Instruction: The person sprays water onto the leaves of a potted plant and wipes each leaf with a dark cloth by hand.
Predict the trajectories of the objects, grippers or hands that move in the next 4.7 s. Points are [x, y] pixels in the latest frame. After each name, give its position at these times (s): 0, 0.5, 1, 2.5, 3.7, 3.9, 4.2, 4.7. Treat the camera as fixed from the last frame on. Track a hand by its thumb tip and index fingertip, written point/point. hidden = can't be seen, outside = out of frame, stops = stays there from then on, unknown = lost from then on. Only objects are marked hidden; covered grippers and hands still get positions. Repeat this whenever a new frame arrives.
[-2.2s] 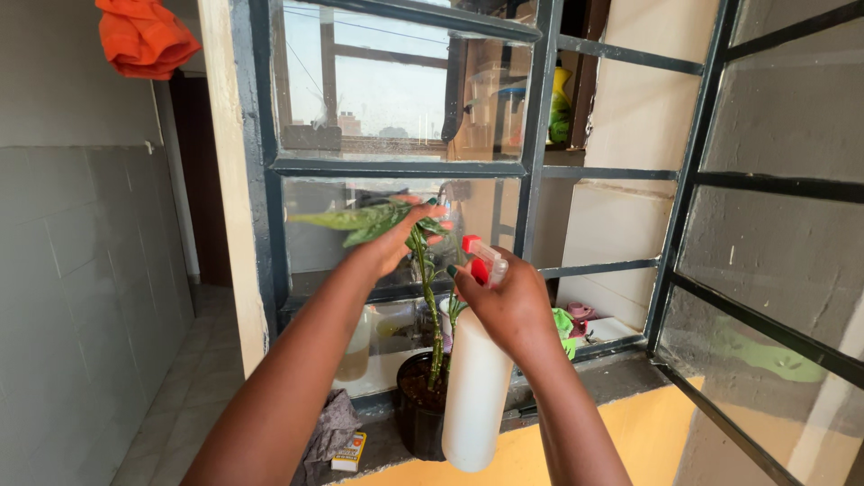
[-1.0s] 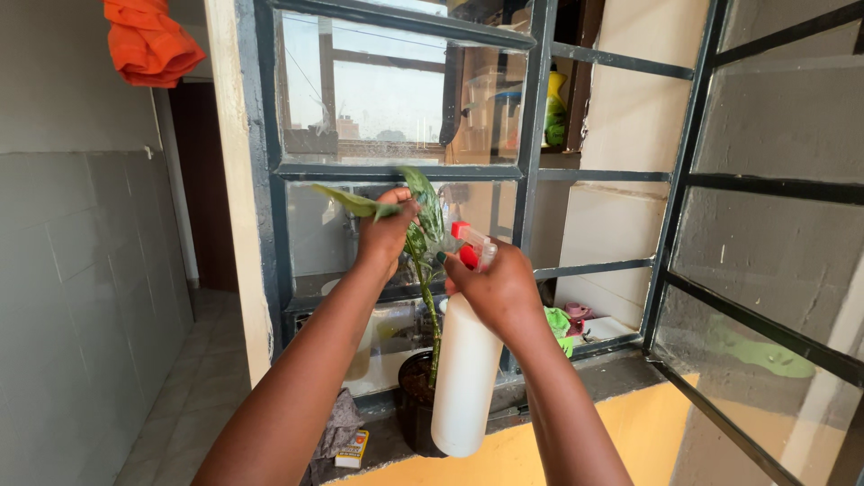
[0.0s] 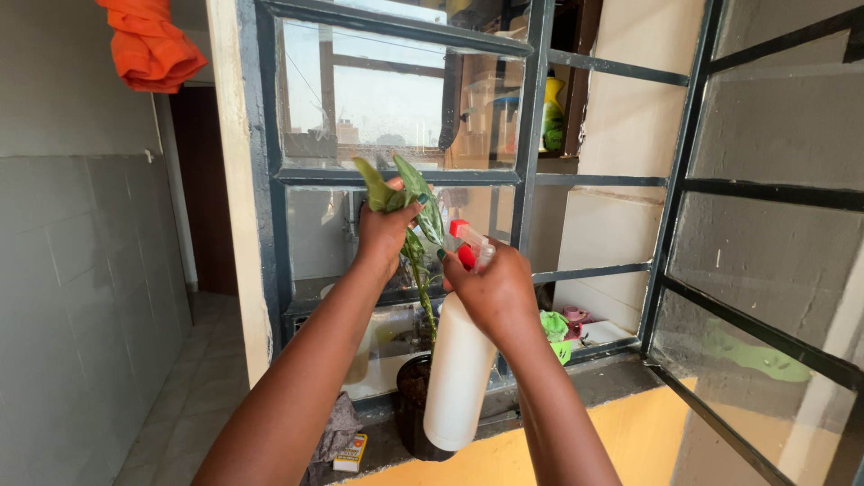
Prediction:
white spray bottle with red trigger: [462, 348] [467, 341] [466, 334] [455, 472] outside outside outside outside
left hand: [418, 206]/[414, 181] [405, 175]/[411, 165] [408, 169]/[415, 163] [405, 361]/[408, 327] [321, 329]/[355, 333] [375, 329]/[391, 316] [418, 377]/[423, 334] [399, 355]/[424, 342]
right hand: [450, 258]/[460, 260] [450, 249]/[465, 234] [453, 239]/[465, 230] [429, 389]/[445, 360] [414, 415]/[423, 387] [408, 415]/[414, 391] [423, 428]/[432, 404] [443, 457]/[446, 437]

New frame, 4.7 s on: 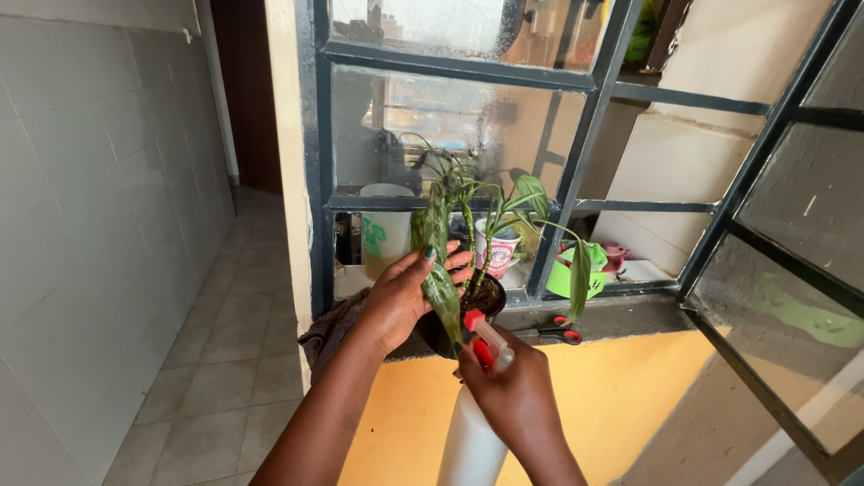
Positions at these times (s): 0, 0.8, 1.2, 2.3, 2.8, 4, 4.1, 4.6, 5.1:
white spray bottle with red trigger: [477, 427] outside outside outside [483, 477] [493, 378] [497, 387] [514, 440] [518, 464]
left hand: [429, 253]/[455, 244] [460, 350]/[464, 327] [447, 350]/[457, 342] [459, 381]/[458, 356] [375, 302]/[361, 289] [497, 260]/[501, 226] [502, 264]/[509, 233] [506, 277]/[517, 271] [486, 290]/[504, 293]
right hand: [465, 353]/[468, 336] [473, 420]/[480, 420] [469, 427]/[477, 421] [463, 451]/[472, 448] [477, 401]/[480, 403] [498, 292]/[511, 278] [506, 300]/[519, 284] [515, 355]/[520, 346] [508, 380]/[514, 387]

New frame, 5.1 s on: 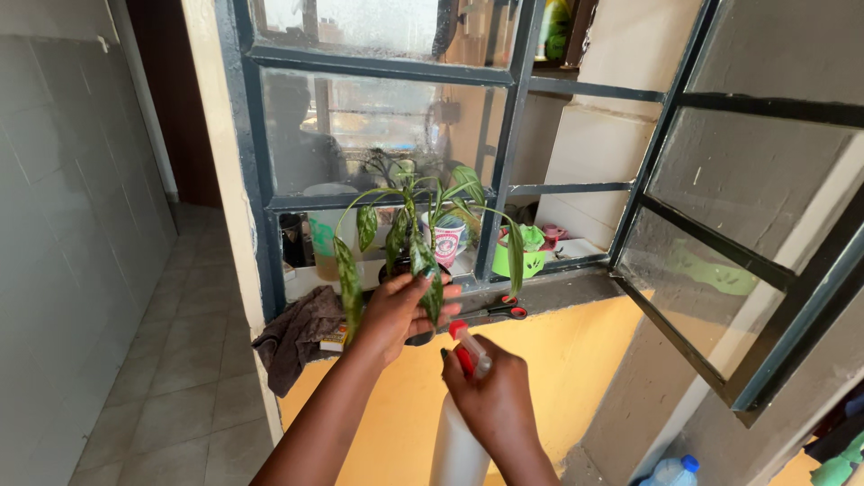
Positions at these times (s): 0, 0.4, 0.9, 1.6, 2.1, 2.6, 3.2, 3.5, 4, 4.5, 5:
white spray bottle with red trigger: [460, 432] [474, 432] [500, 383] [535, 386] [492, 378] [482, 406] [473, 432] [480, 424] [502, 326] [495, 336] [494, 335]
left hand: [426, 275]/[445, 277] [464, 336]/[472, 338] [499, 422]/[505, 360] [528, 242]/[496, 223] [478, 228]/[499, 220] [470, 245]/[494, 235] [452, 244]/[483, 240] [454, 261]/[479, 258] [448, 268]/[464, 256] [460, 277]/[475, 261] [425, 251]/[439, 241]
right hand: [448, 355]/[454, 362] [473, 367]/[474, 365] [514, 320]/[519, 308] [548, 340]/[555, 304] [496, 334]/[495, 306] [483, 360]/[486, 330] [476, 398]/[473, 385] [481, 384]/[485, 357] [515, 251]/[506, 256] [500, 259]/[497, 251] [514, 257]/[507, 258]

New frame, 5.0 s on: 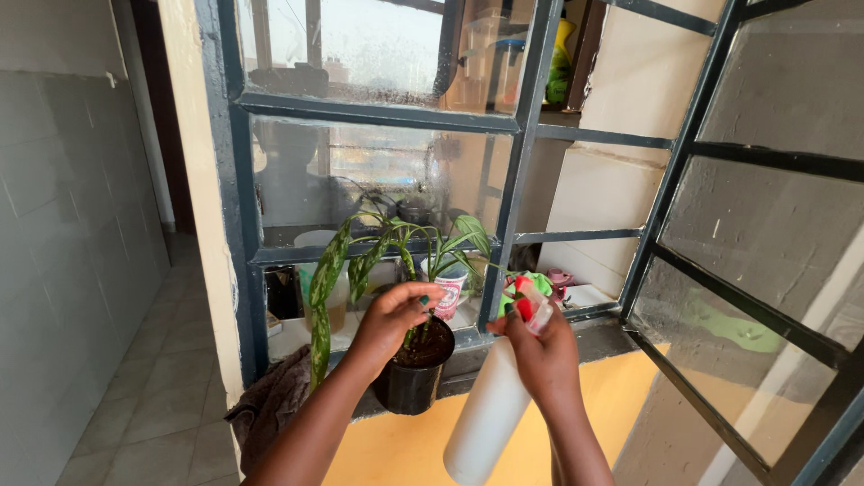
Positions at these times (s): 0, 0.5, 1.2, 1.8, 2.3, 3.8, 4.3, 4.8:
white spray bottle with red trigger: [495, 396] [473, 437] [460, 454] [499, 411] [476, 395] outside [487, 476] [468, 474]
left hand: [422, 302]/[436, 290] [401, 322]/[398, 294] [390, 304]/[406, 296] [397, 301]/[408, 291] [438, 355]/[366, 305] [402, 389]/[383, 359] [410, 376]/[390, 340] [398, 372]/[380, 338]
right hand: [515, 310]/[508, 311] [473, 387]/[469, 354] [445, 401]/[443, 393] [492, 358]/[493, 360] [479, 345]/[479, 316] outside/[445, 464] [500, 393]/[504, 375] [465, 394]/[461, 377]

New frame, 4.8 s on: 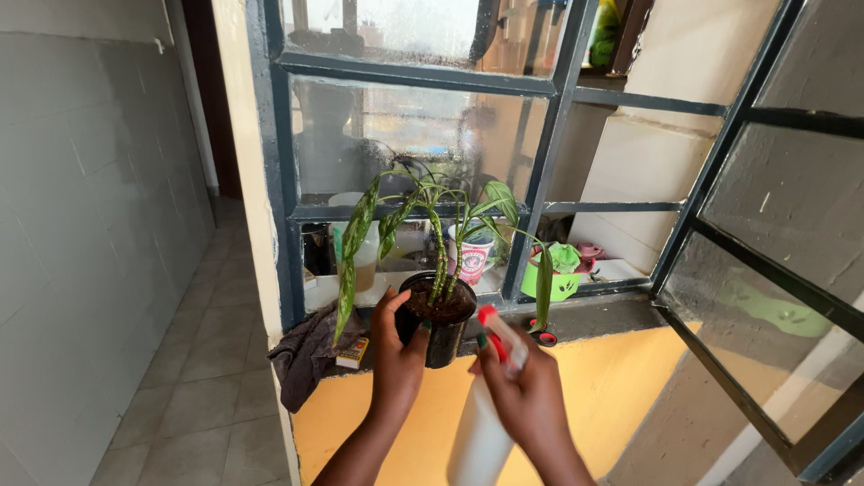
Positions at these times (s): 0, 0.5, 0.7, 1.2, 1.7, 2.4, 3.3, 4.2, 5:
white spray bottle with red trigger: [485, 418] [528, 439] [578, 412] [596, 269] [580, 267] [560, 263] stops
leafy plant in black pot: [437, 297] [437, 297] [437, 297] [437, 297] [437, 297] [437, 297] [437, 297] [434, 293] [470, 303]
dark grey cloth: [306, 351] [306, 351] [306, 351] [306, 351] [306, 351] [306, 351] [311, 335] [347, 431] [421, 354]
left hand: [422, 329]/[406, 296] [502, 358]/[508, 323] [539, 362]/[549, 333] [532, 359]/[541, 343] [516, 356]/[527, 338] [463, 354]/[477, 339] [290, 311]/[287, 314] [331, 406]/[327, 382] [473, 386]/[445, 320]
right hand: [485, 350]/[482, 334] [539, 372]/[534, 359] [601, 343]/[600, 332] [610, 205]/[622, 203] [590, 203]/[609, 203] [549, 294]/[546, 289] [458, 349]/[500, 322] [418, 327]/[458, 291] [462, 336]/[494, 300]

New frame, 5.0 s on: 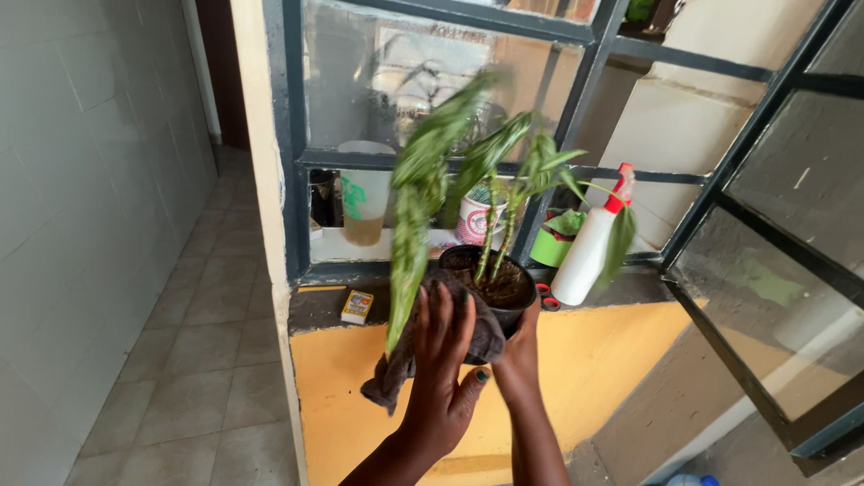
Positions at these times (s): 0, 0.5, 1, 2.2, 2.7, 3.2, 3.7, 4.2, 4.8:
leafy plant in black pot: [487, 279] [498, 288] [499, 284] [492, 298] [466, 307] [479, 299] [471, 301] [479, 303] [507, 278]
dark grey cloth: [435, 331] [439, 300] [450, 378] [412, 365] [414, 382] [459, 373] [507, 363] [505, 399] [530, 379]
left hand: [491, 369]/[462, 297] [437, 311]/[437, 261] [422, 308]/[443, 294] [410, 280]/[439, 263] [407, 242]/[481, 264] [394, 272]/[401, 269] [433, 267]/[458, 288] [445, 269]/[474, 296] [468, 247]/[473, 268]
right hand: [475, 313]/[510, 277] [481, 335]/[525, 283] [492, 332]/[519, 288] [487, 350]/[510, 290] [469, 363]/[503, 279] [473, 352]/[501, 283] [568, 317]/[513, 272] [558, 328]/[524, 287] [572, 336]/[571, 290]

